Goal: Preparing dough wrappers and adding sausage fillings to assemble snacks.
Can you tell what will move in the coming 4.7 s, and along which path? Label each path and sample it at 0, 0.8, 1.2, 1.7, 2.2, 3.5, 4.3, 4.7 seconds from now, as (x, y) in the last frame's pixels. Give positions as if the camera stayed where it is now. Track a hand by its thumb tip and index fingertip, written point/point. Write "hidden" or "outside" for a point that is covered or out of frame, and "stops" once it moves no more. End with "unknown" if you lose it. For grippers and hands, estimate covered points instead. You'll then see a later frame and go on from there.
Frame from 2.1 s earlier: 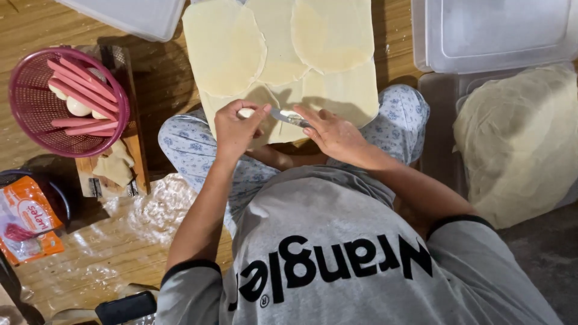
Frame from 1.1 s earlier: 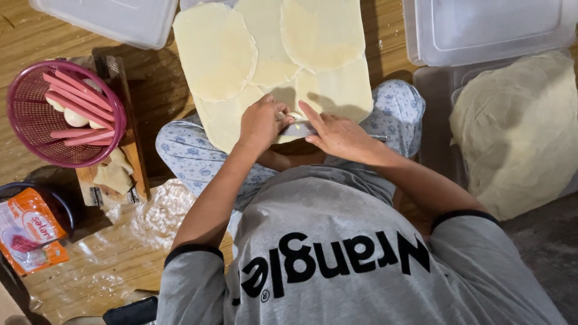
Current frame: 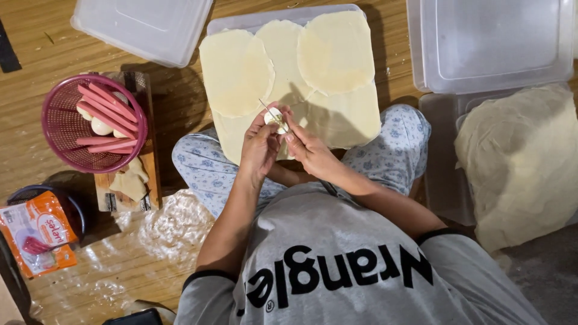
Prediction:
metal knife: (296, 143) (297, 139) (309, 98) (336, 96) (335, 101) (302, 131) (364, 86) (387, 88)
peeled boiled egg: (275, 119) (277, 116) (246, 101) (278, 85) (281, 80) (279, 102) (293, 77) hidden
boiled egg slice: hidden hidden (285, 87) (295, 85) (296, 82) (289, 80) stops
left hand: (279, 127)/(277, 102) (281, 124)/(278, 100) (259, 89)/(257, 91) (291, 91)/(291, 83) (291, 85)/(289, 82) (280, 101)/(282, 81) (315, 68)/(308, 72) (344, 71)/(341, 70)
right hand: (291, 136)/(286, 117) (288, 132)/(281, 107) (297, 98)/(283, 71) (307, 99)/(301, 62) (311, 107)/(305, 69) (293, 119)/(288, 104) (357, 91)/(351, 67) (359, 89)/(360, 53)

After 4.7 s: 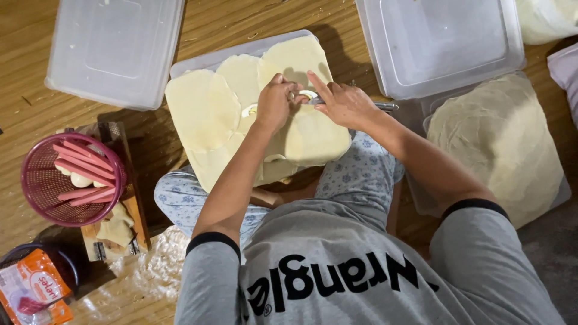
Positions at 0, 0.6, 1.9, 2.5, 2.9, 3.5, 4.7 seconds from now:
metal knife: (343, 103) (348, 108) (293, 153) (296, 148) (325, 140) (364, 148) (356, 151)
peeled boiled egg: hidden hidden (269, 129) (277, 132) (281, 143) hidden (287, 124)
boiled egg slice: hidden hidden hidden hidden (311, 126) (323, 142) (319, 136)
left hand: (301, 92)/(298, 91) (307, 91)/(302, 90) (271, 136)/(273, 107) (280, 142)/(283, 110) (283, 127)/(288, 122) (324, 149)/(318, 142) (307, 128)/(300, 116)
right hand: (317, 107)/(311, 74) (323, 113)/(317, 77) (284, 142)/(276, 129) (293, 149)/(286, 129) (323, 141)/(315, 120) (336, 152)/(331, 118) (356, 160)/(361, 119)

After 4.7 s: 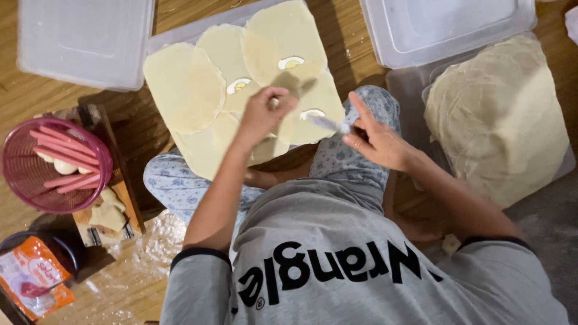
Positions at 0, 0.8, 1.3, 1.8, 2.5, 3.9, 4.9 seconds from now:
metal knife: (348, 130) (237, 159) (232, 160) (222, 163) (181, 141) (216, 136) (261, 129)
peeled boiled egg: (274, 103) (199, 133) (193, 135) (180, 141) (147, 152) hidden (197, 173)
boiled egg slice: hidden hidden hidden hidden (171, 123) (185, 108) (185, 108)
left hand: (296, 107)/(288, 94) (206, 131)/(201, 111) (204, 133)/(197, 113) (194, 138)/(189, 118) (141, 141)/(154, 129) (169, 125)/(156, 105) (211, 175)/(212, 166)
right hand: (348, 139)/(353, 95) (223, 145)/(219, 143) (216, 147)/(216, 144) (210, 154)/(205, 133) (168, 144)/(150, 131) (209, 150)/(194, 105) (253, 138)/(255, 91)

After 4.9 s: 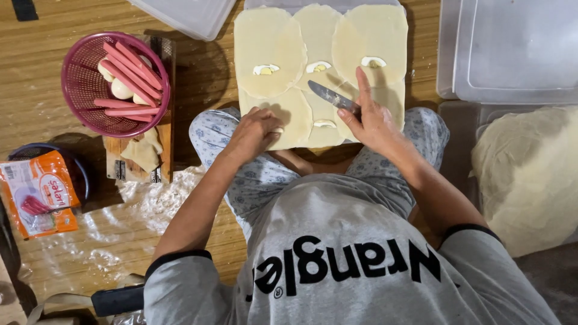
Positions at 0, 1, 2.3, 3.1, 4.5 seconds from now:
metal knife: (352, 107) (234, 130) (307, 118) (319, 126) (316, 128)
pink sausage strip: hidden (122, 77) (280, 92) (298, 104) (297, 104)
left hand: (276, 140)/(281, 131) (141, 82)/(128, 90) (278, 103)/(281, 90) (297, 113)/(297, 100) (293, 95)/(292, 85)
right hand: (340, 114)/(362, 70) (206, 113)/(204, 101) (299, 112)/(290, 95) (311, 118)/(306, 106) (313, 122)/(306, 100)

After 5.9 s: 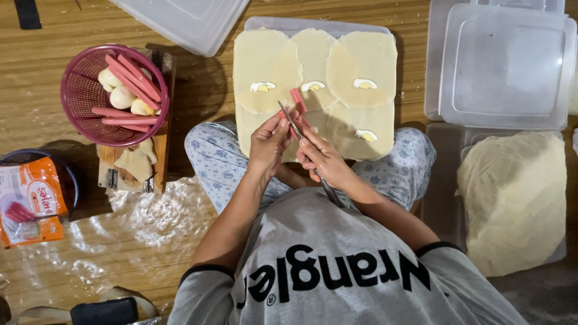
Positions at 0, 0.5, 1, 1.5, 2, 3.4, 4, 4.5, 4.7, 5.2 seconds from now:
metal knife: (309, 152) (307, 153) (333, 153) (334, 154) (324, 148) (313, 149) (319, 150) (312, 149) stops
pink sausage strip: (291, 124) (292, 124) (296, 115) (299, 116) (303, 117) (297, 122) (297, 120) stops
left hand: (287, 119)/(286, 108) (288, 121)/(287, 108) (290, 119)/(293, 107) (302, 108)/(303, 100) (306, 115)/(300, 100) (297, 125)/(295, 107) (293, 118)/(294, 106) (295, 118)/(294, 107) (293, 119)/(293, 108) (306, 123)/(301, 108)
right hand: (303, 141)/(298, 125) (301, 142)/(296, 121) (331, 134)/(323, 126) (333, 137)/(329, 120) (325, 133)/(319, 115) (309, 143)/(306, 116) (317, 137)/(313, 119) (309, 139)/(304, 117) stops

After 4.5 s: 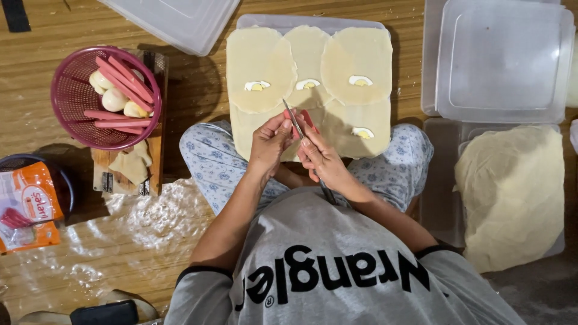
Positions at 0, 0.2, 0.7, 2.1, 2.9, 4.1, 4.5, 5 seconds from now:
metal knife: (308, 150) (308, 149) (308, 150) (383, 78) (348, 104) (257, 75) (309, 106) (314, 120)
pink sausage strip: (292, 123) (292, 123) (291, 119) (334, 81) (315, 86) (305, 88) stops
pink sausage strip: hidden hidden (276, 119) (276, 119) hidden (282, 118) (288, 118) (263, 144)
left hand: (290, 119)/(290, 108) (288, 120)/(288, 109) (301, 124)/(296, 108) (344, 90)/(335, 81) (311, 89)/(306, 87) (281, 124)/(276, 120) (281, 120)/(277, 119) (265, 149)/(258, 145)
right hand: (305, 140)/(299, 118) (305, 142)/(299, 118) (304, 142)/(301, 118) (370, 91)/(370, 86) (342, 111)/(345, 110) (257, 88)/(263, 83) (307, 119)/(310, 112) (312, 135)/(315, 125)

